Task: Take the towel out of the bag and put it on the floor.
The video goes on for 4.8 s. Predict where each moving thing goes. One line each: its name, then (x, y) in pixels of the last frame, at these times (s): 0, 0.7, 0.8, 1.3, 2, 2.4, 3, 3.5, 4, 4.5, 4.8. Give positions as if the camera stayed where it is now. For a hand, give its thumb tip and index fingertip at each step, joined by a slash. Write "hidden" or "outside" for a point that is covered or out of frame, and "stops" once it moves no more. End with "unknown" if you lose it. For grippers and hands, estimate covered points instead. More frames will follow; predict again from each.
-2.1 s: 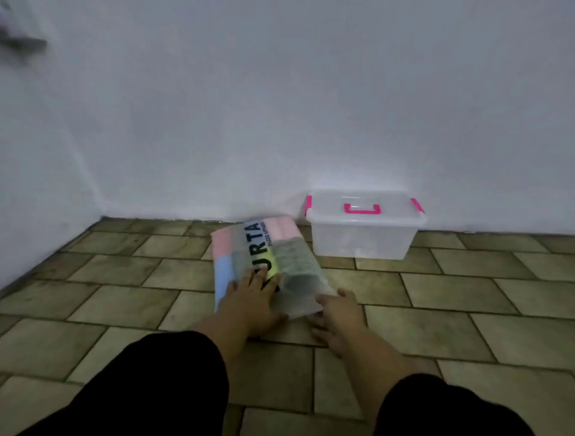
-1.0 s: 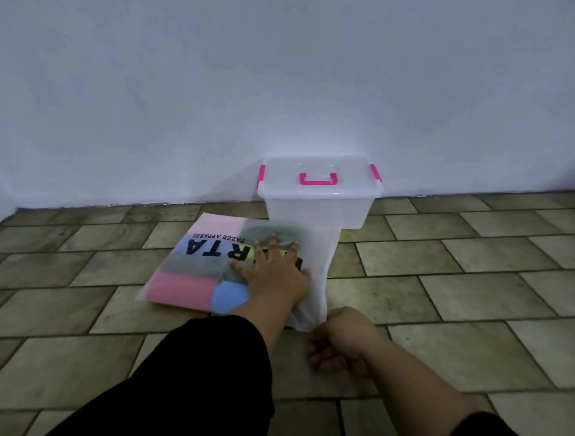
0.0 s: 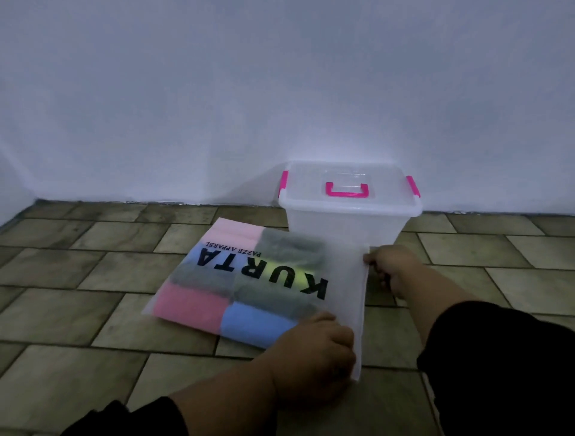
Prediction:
translucent KURTA plastic bag: (265, 286) (265, 283) (263, 283) (258, 293) (253, 292) (255, 293) (256, 293) (253, 292) (254, 292) (249, 291) (249, 291)
lime yellow rolled towel: (283, 275) (283, 275) (283, 275) (283, 275) (311, 280) (365, 280) (362, 258) (350, 257) stops
dark green rolled towel: hidden hidden hidden (322, 263) (322, 263) (322, 263) (322, 263) (325, 272) (397, 263) (414, 250) (414, 250)
dark green rolled towel: (271, 297) (271, 297) (271, 297) (271, 297) (271, 297) (271, 297) (271, 297) (271, 297) (271, 297) (311, 309) (326, 298)
left hand: (350, 372)/(344, 366) (346, 279)/(348, 246) (337, 272)/(342, 239) (284, 268)/(295, 246) (299, 285)/(292, 245) (300, 286)/(292, 247) (299, 283)/(293, 244) (300, 278)/(292, 243) (299, 289)/(294, 246) (300, 307)/(291, 252) (296, 303)/(284, 251)
right hand: (365, 260)/(371, 260) (367, 287)/(364, 299) (338, 291)/(345, 297) (350, 331)/(353, 292) (302, 285)/(319, 277) (390, 282)/(386, 265) (350, 284)/(356, 267) (323, 296)/(325, 272) (406, 281)/(421, 268) (305, 321)/(310, 298) (329, 320)/(328, 295)

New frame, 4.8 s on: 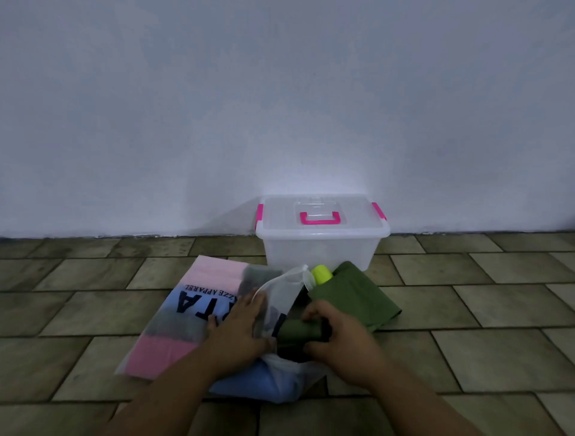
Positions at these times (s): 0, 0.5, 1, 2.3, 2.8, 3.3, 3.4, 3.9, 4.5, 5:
translucent KURTA plastic bag: (226, 325) (231, 327) (229, 330) (231, 330) (230, 331) (227, 334) (222, 338) (207, 353) (207, 355) (207, 350)
dark green rolled towel: (301, 330) (375, 291) (353, 279) stops
blue rolled towel: (256, 382) (256, 382) (256, 382) (361, 312) (393, 325) (377, 357) stops
dark green rolled towel: (262, 277) (262, 277) (262, 277) (262, 277) (262, 277) (262, 277) (265, 287) (281, 342) (281, 337) (335, 319)
left hand: (274, 335)/(261, 282) (274, 338)/(263, 286) (295, 346)/(268, 284) (285, 346)/(272, 306) (297, 324)/(271, 268) (295, 312)/(292, 286) (289, 324)/(286, 302) (273, 321)/(282, 290) (259, 343)/(279, 304) (259, 343)/(275, 302)
right hand: (307, 350)/(304, 325) (393, 299)/(407, 289) (345, 299)/(349, 292) (382, 324)/(385, 306) (382, 369)/(391, 343) (318, 346)/(309, 331) (325, 344)/(322, 334) (278, 355)/(288, 334) (273, 345)/(281, 320) (359, 315)/(358, 297)

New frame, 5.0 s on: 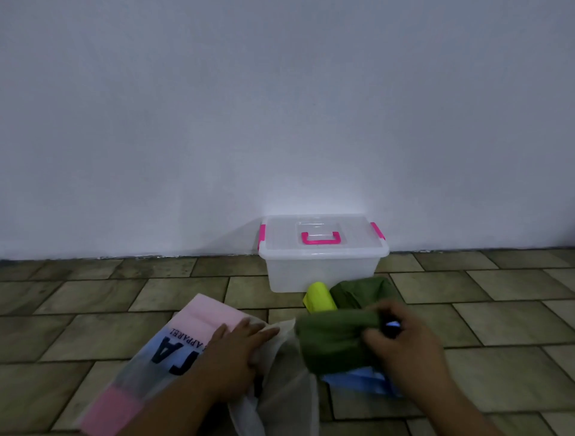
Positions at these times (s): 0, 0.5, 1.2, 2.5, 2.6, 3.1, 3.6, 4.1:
translucent KURTA plastic bag: (211, 373) (212, 374) (221, 420) (218, 401) (223, 404) (213, 411) (200, 398) (209, 390)
dark green rolled towel: (340, 340) (349, 301) (355, 299) stops
blue rolled towel: (168, 352) (168, 352) (168, 352) (168, 352) (168, 352) (168, 352) (292, 410) (412, 292)
left hand: (263, 365)/(279, 323) (270, 368)/(277, 323) (266, 375)/(243, 333) (141, 310)/(144, 308) (157, 322)/(153, 311) (271, 402)/(260, 347) (268, 377)/(256, 335) (276, 381)/(260, 332)
right hand: (363, 335)/(362, 317) (358, 334)/(366, 314) outside/(314, 391) outside/(318, 402) outside/(318, 401) outside/(320, 399) outside/(285, 398) (421, 310)/(429, 293)

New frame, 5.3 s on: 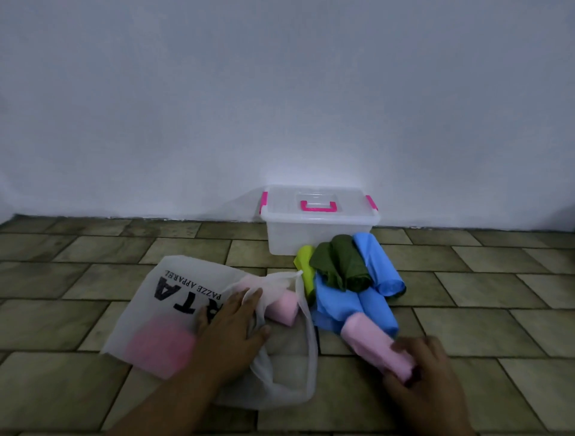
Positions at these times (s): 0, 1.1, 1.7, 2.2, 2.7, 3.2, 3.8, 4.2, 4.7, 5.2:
translucent KURTA plastic bag: (216, 328) (169, 323) (171, 317) (195, 326) (208, 311) (180, 313) (177, 309) (170, 312) (118, 318) (159, 299)
light pink rolled towel: (377, 346) (363, 347) stops
light pink rolled towel: (271, 300) (292, 294) (280, 266) (285, 269) stops
dark green rolled towel: (225, 374) (225, 374) (225, 374) (225, 374) (225, 374) (271, 328) (311, 321) (302, 304) stops
red rolled towel: (161, 345) (161, 345) (161, 345) (161, 345) (161, 345) (161, 345) (161, 345) (243, 347) (278, 318) (277, 321)
left hand: (265, 320)/(257, 282) (231, 314)/(219, 280) (243, 321)/(230, 285) (127, 284)/(128, 301) (132, 240)/(123, 263) (280, 333)/(243, 288) (232, 318)/(207, 296) (234, 324)/(208, 297) (192, 304)/(158, 300) (199, 343)/(183, 316)
right hand: (384, 386)/(389, 351) (303, 303)/(309, 284) (260, 286)/(264, 273) (254, 382)/(264, 331) (269, 383)/(292, 323) (259, 323)/(256, 307) (314, 369)/(321, 337) (234, 346)/(238, 331) (282, 343)/(281, 319) (287, 351)/(289, 307)

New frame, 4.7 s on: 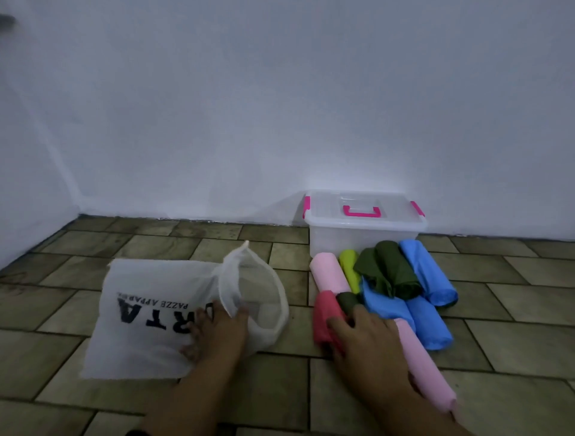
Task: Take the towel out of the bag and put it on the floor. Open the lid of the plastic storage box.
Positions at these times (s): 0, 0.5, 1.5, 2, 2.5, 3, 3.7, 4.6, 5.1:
translucent KURTA plastic bag: (184, 312) (210, 300) (248, 262) stops
clear box lid with pink handle: (363, 209) (363, 209) (363, 209) (359, 210) (357, 206) (399, 155) (470, 269) (468, 275) (468, 275)
light pink rolled towel: (424, 364) (424, 364) (424, 364) (424, 364) (424, 364) (424, 364) (424, 364) (424, 364) (406, 366)
left hand: (242, 303)/(209, 298) (249, 341)/(232, 314) (304, 198)/(288, 207) (306, 201)/(305, 211) (317, 215)/(298, 204) (327, 222)/(302, 207) (325, 223)/(302, 208) (321, 379)/(300, 324) (320, 394)/(298, 344)
right hand: (332, 346)/(330, 322) (340, 355)/(339, 311) (397, 254)/(406, 257) (412, 203)/(413, 216) (371, 231)/(367, 215) (436, 175)/(440, 169) (441, 276)/(435, 268) (447, 408)/(455, 378) (401, 377)/(421, 378)

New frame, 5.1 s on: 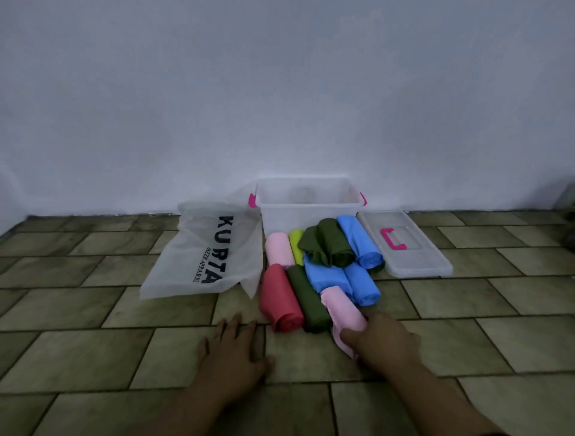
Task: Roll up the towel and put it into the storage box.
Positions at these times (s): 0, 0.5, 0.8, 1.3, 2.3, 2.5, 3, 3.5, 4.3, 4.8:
light pink rolled towel: (345, 319) (313, 332) (266, 352) (262, 355) (265, 353) (260, 352) (263, 346) (276, 275) (274, 206) (270, 201)
left hand: (273, 352)/(254, 314) (295, 309)/(313, 322) (234, 299)/(232, 295) (265, 308)/(270, 319) (251, 355)/(257, 331) (252, 345)/(253, 319) (247, 319)/(238, 317) (271, 253)/(264, 225) (280, 203)/(256, 186) (279, 199)/(258, 180)
right hand: (341, 329)/(359, 329) (315, 372)/(319, 338) (278, 370)/(270, 336) (275, 388)/(259, 344) (258, 354)/(255, 336) (260, 375)/(253, 350) (256, 344)/(258, 328) (276, 282)/(277, 267) (279, 210)/(283, 211) (280, 186)/(280, 179)

